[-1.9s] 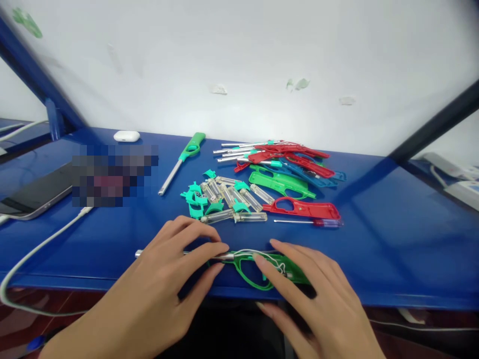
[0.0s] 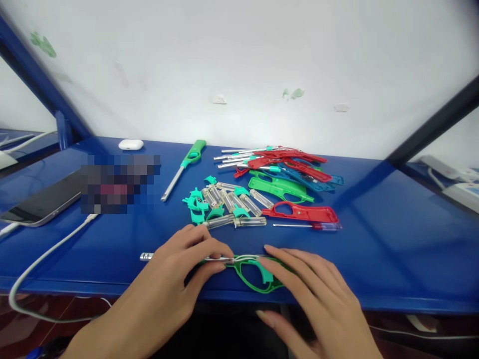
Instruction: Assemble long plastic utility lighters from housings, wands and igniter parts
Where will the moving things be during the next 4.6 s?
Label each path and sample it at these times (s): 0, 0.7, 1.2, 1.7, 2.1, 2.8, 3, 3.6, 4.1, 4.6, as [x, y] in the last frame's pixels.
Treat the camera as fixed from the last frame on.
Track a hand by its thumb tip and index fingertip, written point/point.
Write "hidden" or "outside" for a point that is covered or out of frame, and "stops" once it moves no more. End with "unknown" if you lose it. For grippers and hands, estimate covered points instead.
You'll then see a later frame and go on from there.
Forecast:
left hand: [220, 255]/[233, 257] [204, 260]/[259, 258] [206, 261]/[250, 258] [207, 261]/[251, 262] [204, 261]/[250, 259] [191, 234]/[208, 226] [181, 218]/[190, 208] [183, 220]/[188, 211] stops
right hand: [262, 301]/[259, 261] [280, 266]/[268, 259] [280, 267]/[271, 264] [286, 270]/[277, 257] [288, 271]/[282, 260] [240, 195]/[234, 195] [230, 187]/[217, 186] [261, 175]/[263, 176] [259, 177]/[258, 182] [237, 184]/[236, 189]

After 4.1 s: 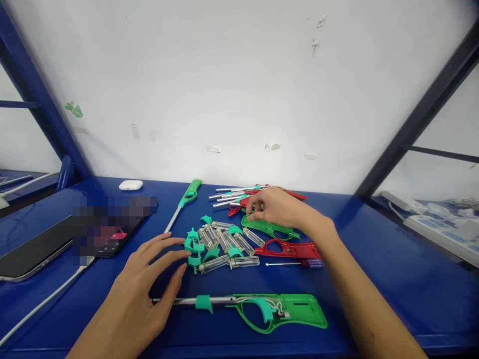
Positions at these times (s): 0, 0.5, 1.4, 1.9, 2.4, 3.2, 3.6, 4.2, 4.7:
clear gas canister: [254, 237] [254, 237] [256, 237] [288, 223] [294, 230] [304, 242] [305, 242] [303, 244] [287, 265]
small metal valve lever: hidden hidden hidden hidden hidden [257, 241] [257, 241] [270, 233] [261, 262]
left hand: [183, 266]/[189, 256] [182, 267]/[188, 255] [182, 263]/[192, 253] [199, 246]/[208, 245] [215, 240]/[213, 247] [236, 230]/[240, 235] [256, 239]/[255, 242] [269, 232]/[266, 238] [257, 260]/[259, 262]
right hand: [252, 217]/[251, 222] [232, 224]/[232, 229] [250, 233]/[254, 235] [283, 230]/[284, 224] unknown

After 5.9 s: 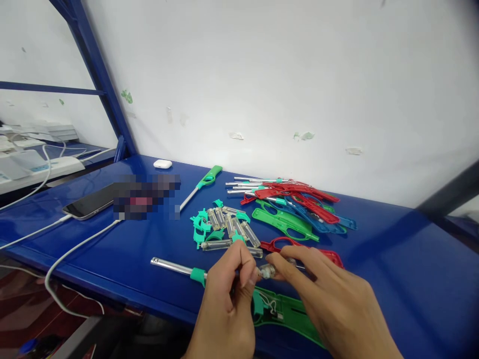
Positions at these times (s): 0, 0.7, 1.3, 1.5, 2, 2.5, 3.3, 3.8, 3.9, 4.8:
clear gas canister: [275, 271] [288, 264] [286, 269] [284, 271] [282, 272] [321, 287] [304, 309] [303, 306] [302, 306] [299, 302]
small metal valve lever: [259, 271] [268, 261] [267, 268] [267, 272] [269, 275] [306, 278] [289, 300] [287, 297] [287, 297] hidden
left hand: [254, 258]/[240, 292] [260, 256]/[264, 259] [259, 259]/[264, 266] [256, 259]/[243, 285] [264, 262]/[239, 300] [258, 272]/[277, 280] [265, 283]/[269, 298] [266, 282]/[268, 292] [267, 283]/[268, 294] [267, 291]/[276, 295]
right hand: [301, 273]/[272, 259] [302, 263]/[280, 248] [304, 269]/[276, 250] [304, 269]/[273, 254] [303, 268]/[277, 259] [324, 294]/[310, 292] [323, 300]/[308, 333] [316, 301]/[295, 315] [313, 300]/[293, 314] [309, 300]/[288, 304]

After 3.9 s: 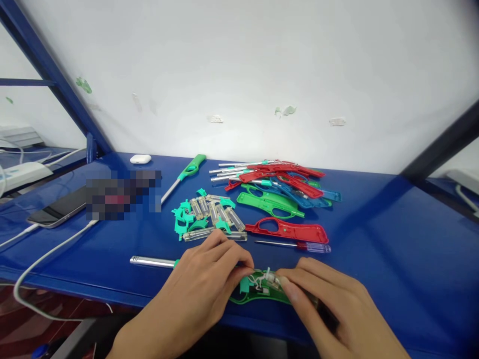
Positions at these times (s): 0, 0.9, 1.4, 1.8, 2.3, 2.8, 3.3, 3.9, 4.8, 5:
left hand: [249, 265]/[250, 276] [248, 273]/[258, 276] stops
right hand: [291, 276]/[276, 291] [289, 276]/[272, 282] [290, 274]/[270, 277] [291, 278]/[271, 279] [292, 278]/[270, 278] [287, 278]/[267, 276] [291, 279]/[268, 277] [284, 282]/[267, 278] stops

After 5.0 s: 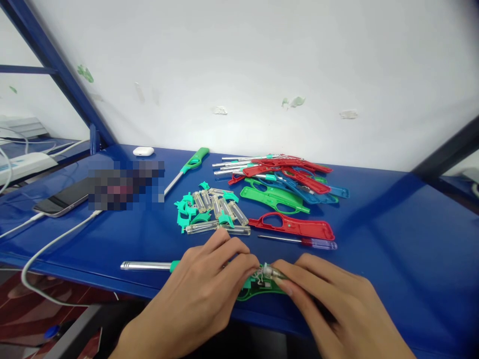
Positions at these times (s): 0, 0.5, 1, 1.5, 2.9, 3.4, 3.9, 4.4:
open green lighter housing with metal wand: [245, 282] [244, 281] [244, 280] [244, 279] [234, 267] stops
clear gas canister: [279, 273] [278, 274] [277, 272] [278, 273] [291, 274] stops
left hand: [250, 269]/[259, 273] [244, 267]/[259, 271] [244, 265]/[258, 270] [248, 266]/[257, 271] [218, 265]/[235, 258] [216, 260]/[231, 260] [216, 260]/[234, 258] [213, 262]/[233, 266]
right hand: [291, 277]/[270, 270] [288, 278]/[267, 272] [286, 276]/[265, 270] [286, 278]/[267, 271] [284, 270]/[282, 277] stops

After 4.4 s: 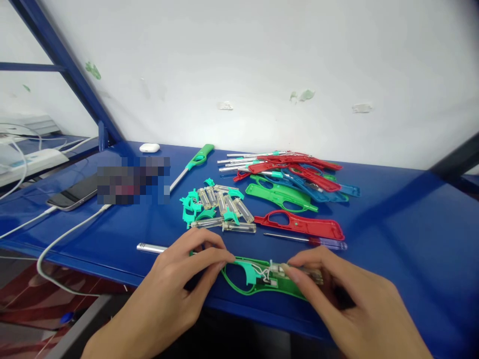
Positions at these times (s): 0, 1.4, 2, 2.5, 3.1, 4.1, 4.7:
left hand: [217, 258]/[237, 263] [218, 270]/[238, 260] [255, 288]/[273, 277] [258, 282]/[273, 278] [259, 282]/[274, 278] [255, 276]/[275, 280] [258, 277]/[274, 277]
right hand: [290, 268]/[291, 276] [291, 266]/[281, 265] [295, 265]/[282, 268] [292, 266]/[281, 268] stops

